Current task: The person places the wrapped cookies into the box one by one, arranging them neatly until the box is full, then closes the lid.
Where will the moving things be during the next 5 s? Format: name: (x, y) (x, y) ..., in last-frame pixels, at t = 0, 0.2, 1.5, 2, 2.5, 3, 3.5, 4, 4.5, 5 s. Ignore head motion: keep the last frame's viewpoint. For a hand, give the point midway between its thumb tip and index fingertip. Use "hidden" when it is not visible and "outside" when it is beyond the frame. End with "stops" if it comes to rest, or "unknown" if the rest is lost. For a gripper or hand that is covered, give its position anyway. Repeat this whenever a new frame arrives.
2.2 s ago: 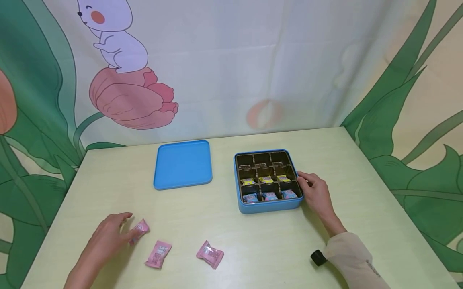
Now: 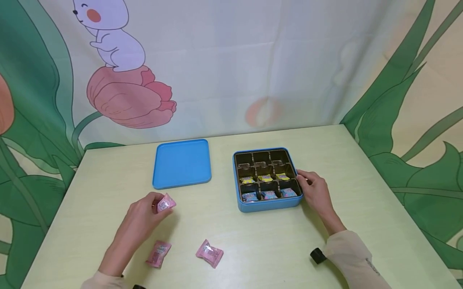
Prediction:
pink wrapped cookie: (166, 204) (169, 202) (206, 178) (215, 171) (222, 168) (232, 166) (240, 162) (242, 160) stops
left hand: (170, 198) (174, 196) (206, 175) (213, 171) (219, 164) (227, 160) (232, 158) (236, 156) stops

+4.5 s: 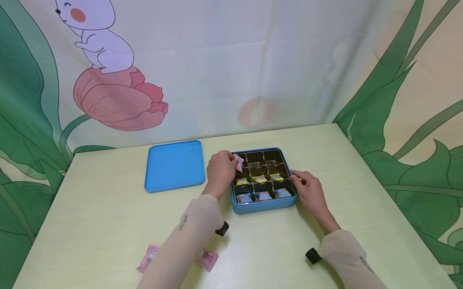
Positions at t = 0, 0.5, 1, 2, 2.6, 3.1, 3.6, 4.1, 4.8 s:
left hand: (231, 158) (231, 160) (231, 163) (207, 163) (192, 167) (176, 181) (164, 204) (162, 226) (161, 237)

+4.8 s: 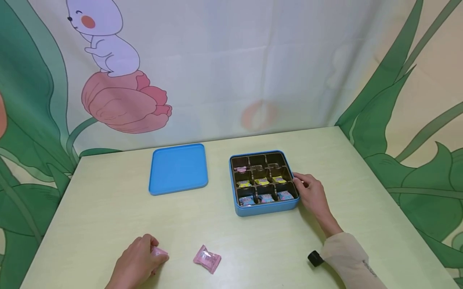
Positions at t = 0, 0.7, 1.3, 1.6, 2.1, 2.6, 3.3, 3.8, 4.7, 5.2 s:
pink wrapped cookie: (158, 254) (164, 235) (172, 220) (179, 214) (191, 203) (201, 191) (215, 176) (226, 168) (236, 157) (244, 158)
left hand: (165, 239) (174, 219) (175, 206) (181, 199) (190, 191) (204, 185) (218, 170) (226, 164) (235, 153) (240, 153)

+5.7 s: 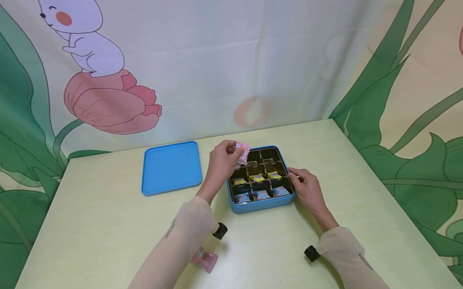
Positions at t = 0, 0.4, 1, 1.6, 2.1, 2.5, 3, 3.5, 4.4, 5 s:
pink wrapped cookie: (242, 153) (246, 153) (252, 158) (253, 160) (253, 161) (254, 162) stops
left hand: (235, 146) (238, 147) (243, 154) (244, 155) (242, 157) (244, 158) (245, 162) (244, 164) (237, 159) (213, 162)

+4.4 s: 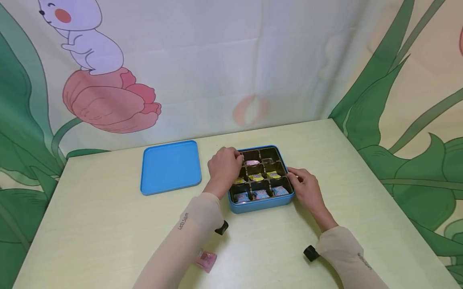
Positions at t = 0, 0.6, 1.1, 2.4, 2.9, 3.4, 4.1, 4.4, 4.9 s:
pink wrapped cookie: (205, 260) (205, 260) (205, 260) (205, 260) (203, 260) (203, 260) (203, 250) (201, 233) (204, 217)
left hand: (236, 158) (213, 160) (201, 169) (198, 229) (202, 242) (203, 246) (202, 238) (200, 225) (204, 211)

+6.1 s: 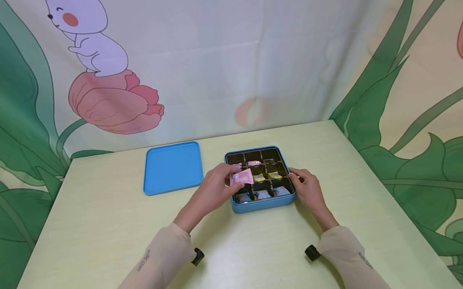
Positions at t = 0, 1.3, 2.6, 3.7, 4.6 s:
pink wrapped cookie: (242, 177) (259, 160) (266, 151) (270, 148) (271, 154)
left hand: (237, 175) (253, 158) (258, 156) (262, 145) (261, 150)

